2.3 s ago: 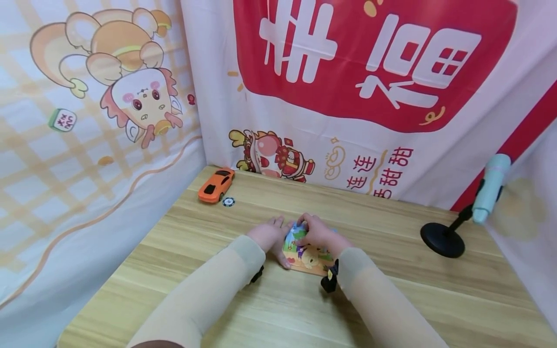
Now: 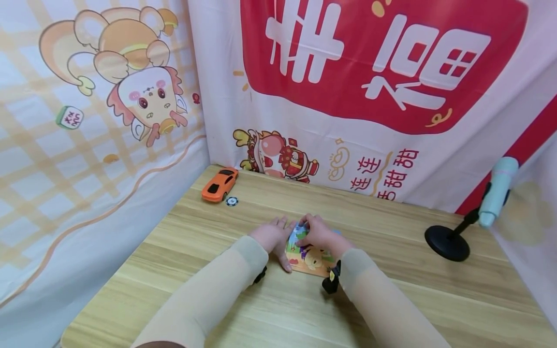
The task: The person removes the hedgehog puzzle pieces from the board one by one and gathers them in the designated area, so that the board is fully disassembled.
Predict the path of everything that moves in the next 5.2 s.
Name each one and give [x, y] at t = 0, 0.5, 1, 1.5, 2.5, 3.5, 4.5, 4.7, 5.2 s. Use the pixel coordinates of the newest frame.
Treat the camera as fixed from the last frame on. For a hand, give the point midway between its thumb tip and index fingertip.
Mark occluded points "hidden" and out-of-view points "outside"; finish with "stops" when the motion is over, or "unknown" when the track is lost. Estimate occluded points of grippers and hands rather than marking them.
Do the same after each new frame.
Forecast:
blue and green puzzle piece: [300, 231] [301, 231] [306, 229] [364, 243] [383, 255] stops
right hand: [293, 233] [294, 231] [308, 219] [360, 233] [348, 221] [303, 236] stops

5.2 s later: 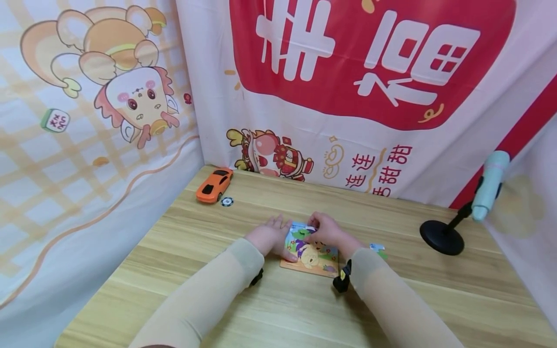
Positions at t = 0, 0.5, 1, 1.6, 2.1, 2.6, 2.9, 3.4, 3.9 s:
purple and green puzzle piece: [309, 230] [313, 230] [322, 230] [394, 241] [410, 259] stops
right hand: [301, 232] [309, 228] [318, 223] [390, 234] [407, 252] [379, 231] [341, 227] [314, 239] [315, 240]

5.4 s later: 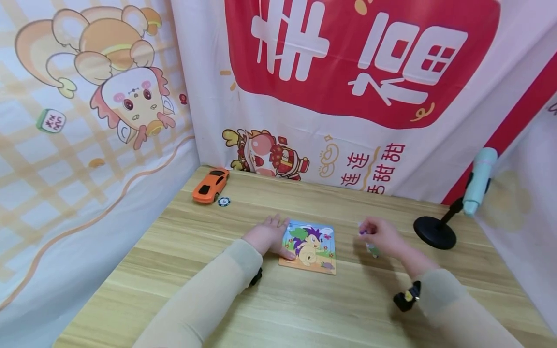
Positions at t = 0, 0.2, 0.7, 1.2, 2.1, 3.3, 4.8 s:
blue, pink and purple puzzle piece: [365, 232] [395, 240] [447, 265] [441, 266] stops
purple, green and tan puzzle piece: [293, 245] [293, 245] [293, 245] [293, 245] [293, 245] [296, 243] [377, 273]
right hand: [355, 234] [386, 245] [436, 268] [421, 260] [294, 243] [295, 238] [376, 265]

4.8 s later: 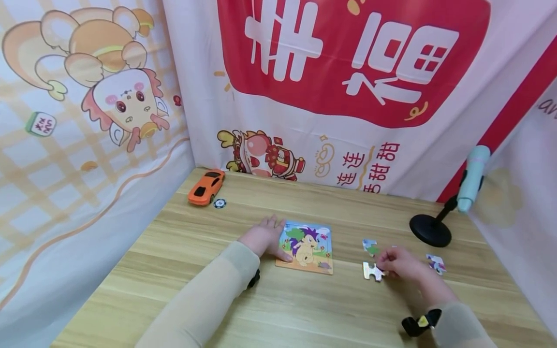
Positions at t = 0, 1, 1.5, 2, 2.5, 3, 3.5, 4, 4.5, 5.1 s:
tan puzzle piece: [305, 246] [305, 246] [305, 246] [304, 246] [305, 245] [307, 243] [354, 235] [404, 268] [412, 280] [412, 280]
right hand: [373, 264] [322, 243] [302, 244] [301, 245] [304, 239] [308, 236] [353, 230] [405, 261] [411, 273] [379, 243]

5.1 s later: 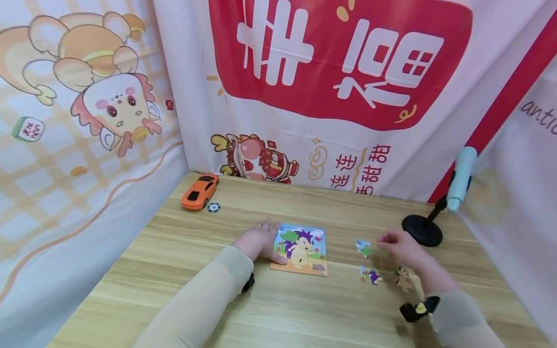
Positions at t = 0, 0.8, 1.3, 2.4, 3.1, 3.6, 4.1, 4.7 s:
tan and blue puzzle piece: [316, 249] [316, 249] [313, 249] [315, 246] [403, 268] [442, 291] stops
right hand: [372, 243] [307, 245] [304, 248] [313, 242] [400, 265] [442, 285] unknown

